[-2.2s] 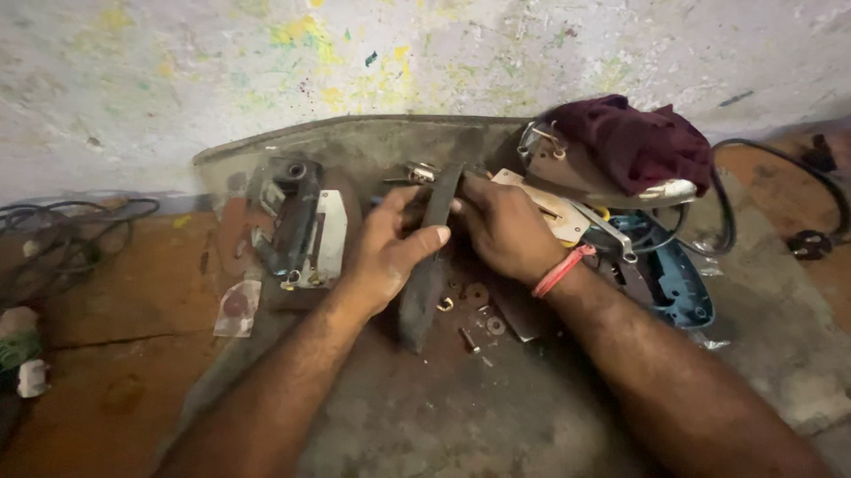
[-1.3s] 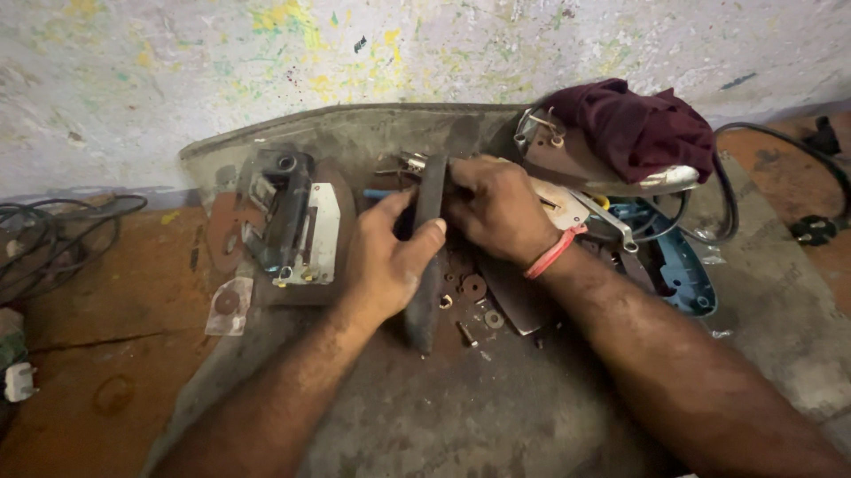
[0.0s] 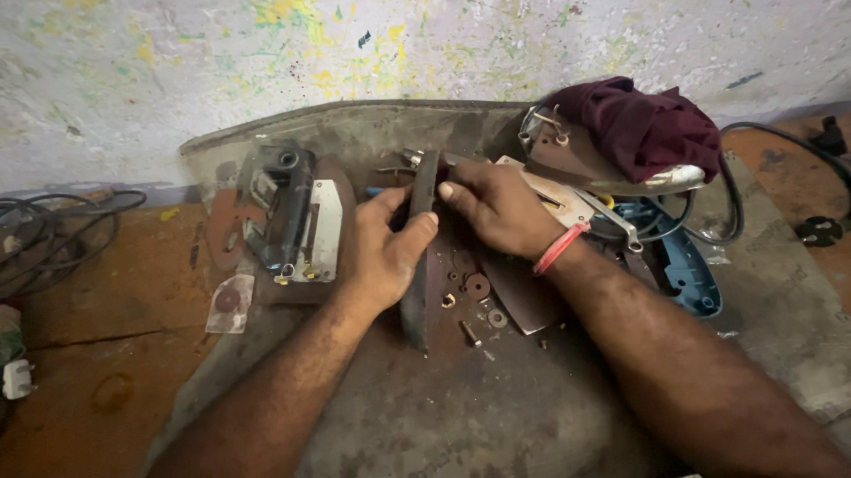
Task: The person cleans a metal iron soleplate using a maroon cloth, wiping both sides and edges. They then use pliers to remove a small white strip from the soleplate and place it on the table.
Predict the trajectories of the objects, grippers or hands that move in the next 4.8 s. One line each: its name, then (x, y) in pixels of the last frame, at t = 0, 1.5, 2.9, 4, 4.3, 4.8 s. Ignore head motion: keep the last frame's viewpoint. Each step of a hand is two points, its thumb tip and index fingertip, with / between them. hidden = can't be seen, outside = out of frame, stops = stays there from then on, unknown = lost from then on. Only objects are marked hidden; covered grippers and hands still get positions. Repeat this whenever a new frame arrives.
rusty metal iron soleplate: (422, 252) (421, 246) (439, 222) (350, 160) (331, 159) (363, 169)
left hand: (429, 219)/(425, 201) (407, 217)/(416, 184) (465, 265)/(424, 164) (306, 152)/(373, 125) (271, 141)/(349, 122) (295, 148)/(367, 131)
right hand: (444, 193)/(450, 189) (463, 185)/(470, 162) (470, 156)/(457, 135) (490, 160)/(492, 141) (463, 254)/(449, 218) (453, 227)/(437, 214)

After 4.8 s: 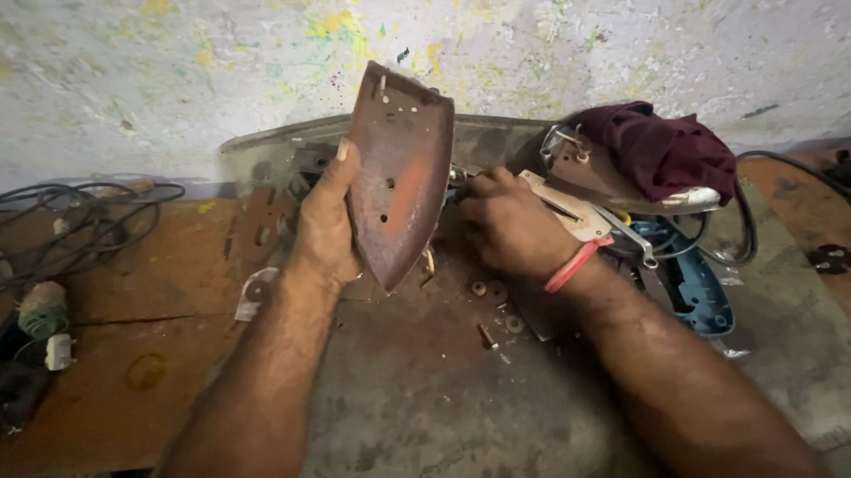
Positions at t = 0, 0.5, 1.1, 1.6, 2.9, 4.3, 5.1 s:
rusty metal iron soleplate: (399, 173) (388, 168) (434, 203) (435, 223) (425, 251) (444, 253) (443, 224)
small brown sandpaper piece: hidden hidden (514, 207) (492, 194) hidden (514, 155) (517, 162)
left hand: (341, 149)/(403, 138) (336, 149)/(387, 130) (395, 171)/(437, 165) (408, 192)/(428, 192) (428, 181)/(438, 149) (461, 255)/(427, 237) (401, 188)/(422, 199)
right hand: (475, 234)/(460, 221) (478, 217)/(476, 204) (566, 124)/(569, 114) (491, 214)/(497, 188) (447, 244)/(438, 218) (527, 180)/(516, 172) (532, 178)/(529, 178)

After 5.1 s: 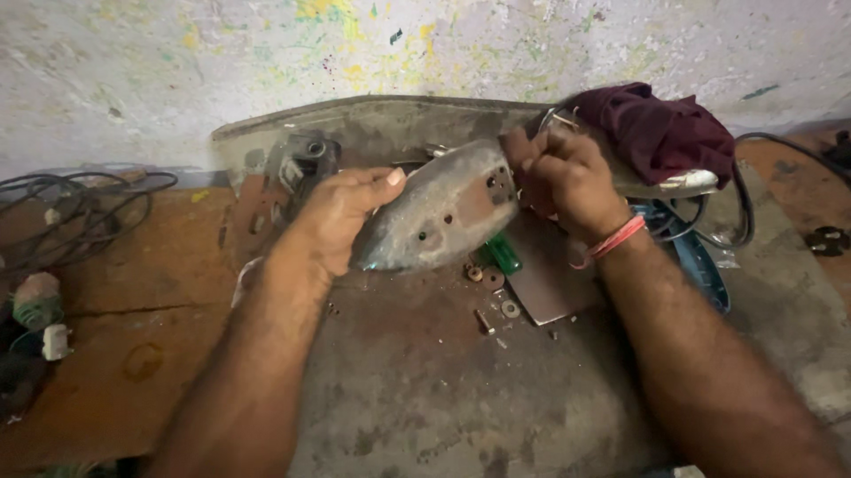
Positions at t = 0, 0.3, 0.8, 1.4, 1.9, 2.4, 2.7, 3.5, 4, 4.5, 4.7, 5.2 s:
rusty metal iron soleplate: (441, 210) (436, 220) (458, 211) (462, 229) (478, 252) stops
small brown sandpaper piece: (516, 146) (498, 164) (520, 142) (547, 145) (527, 176) (517, 225) hidden hidden hidden hidden hidden hidden
left hand: (398, 173)/(419, 185) (401, 190)/(402, 185) (482, 259)/(424, 159) (478, 286)/(430, 176) (485, 312)/(445, 204) (502, 309)/(450, 207) stops
right hand: (531, 162)/(528, 162) (515, 178)/(520, 179) (537, 146)/(519, 151) (525, 168)/(529, 133) (500, 204)/(512, 200) (498, 246)/(521, 239) (488, 235)/(506, 222) (491, 252)/(499, 227) (482, 233)/(496, 216) (474, 219)/(487, 205) (493, 263)/(499, 247) (496, 264)/(505, 249)

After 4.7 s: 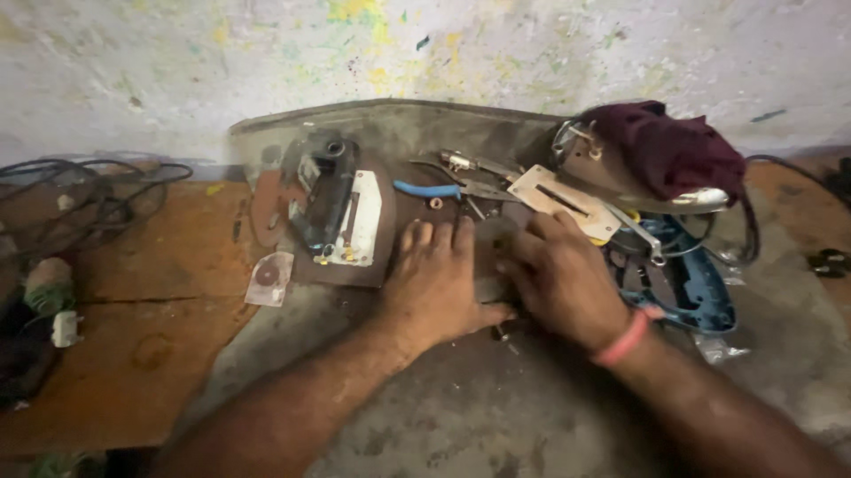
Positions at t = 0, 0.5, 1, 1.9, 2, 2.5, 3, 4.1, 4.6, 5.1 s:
right hand: (505, 268)/(512, 253) (508, 270)/(517, 255) (506, 266)/(507, 236) (517, 260)/(523, 243) (508, 234)/(523, 223) (504, 228)/(518, 216) (497, 226)/(514, 216) (517, 248)/(525, 231) (512, 255)/(519, 238) (518, 264)/(521, 241)

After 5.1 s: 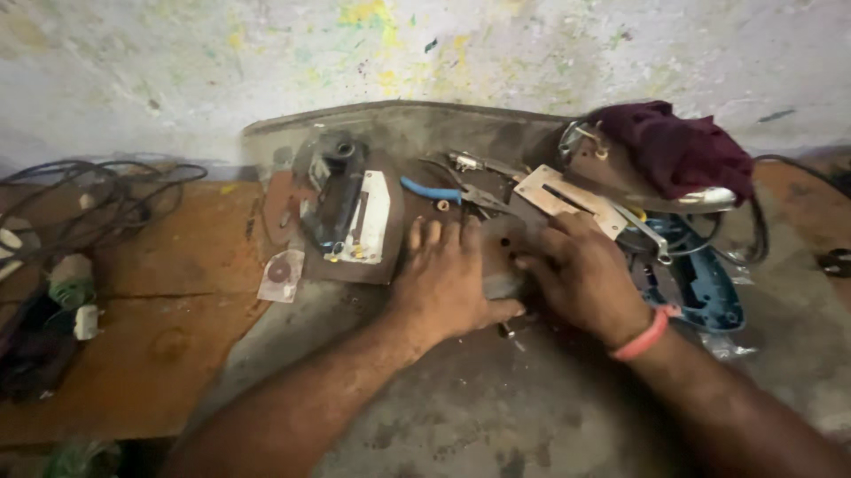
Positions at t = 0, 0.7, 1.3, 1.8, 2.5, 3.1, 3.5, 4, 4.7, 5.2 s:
right hand: (521, 263)/(524, 240) (503, 221)/(523, 212) (510, 233)/(525, 223) (507, 237)/(518, 222) (508, 249)/(519, 230) (497, 227)/(510, 212) (498, 229)/(512, 214) (495, 227)/(509, 212) (504, 270)/(516, 254) (503, 260)/(516, 243)

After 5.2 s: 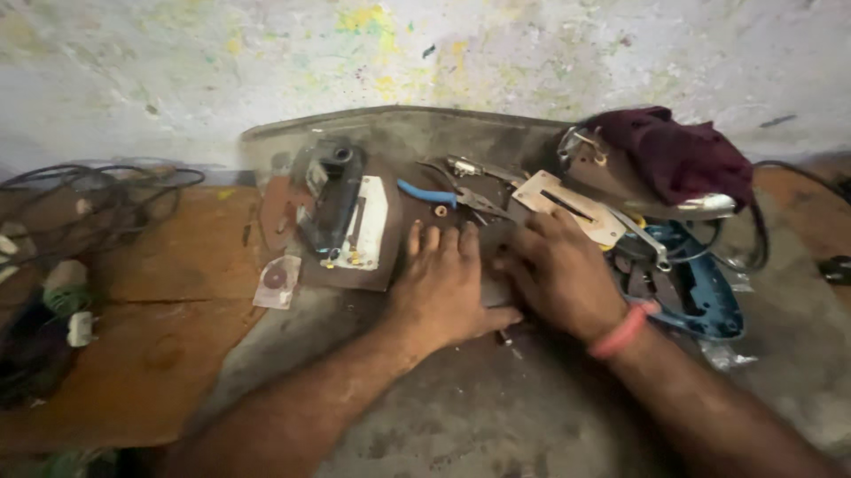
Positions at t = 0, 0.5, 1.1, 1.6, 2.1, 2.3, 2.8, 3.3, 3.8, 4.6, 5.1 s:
small brown sandpaper piece: hidden hidden hidden hidden hidden hidden hidden hidden hidden (518, 209) (561, 188)
left hand: (513, 318)/(463, 223) (514, 317)/(464, 222) (513, 320)/(463, 223) (514, 316)/(462, 219) (516, 318)/(464, 222) (512, 318)/(464, 225) (515, 318)/(468, 221) (513, 317)/(467, 229) (516, 315)/(468, 220) (513, 318)/(468, 221) (500, 325)/(468, 205)
right hand: (501, 267)/(513, 249) (501, 253)/(517, 238) (506, 222)/(519, 210) (501, 224)/(518, 217) (507, 229)/(523, 212) (527, 273)/(527, 246) (518, 266)/(531, 246) (524, 270)/(523, 250) (511, 260)/(516, 242) (508, 201)/(526, 196) (557, 197)/(554, 189)

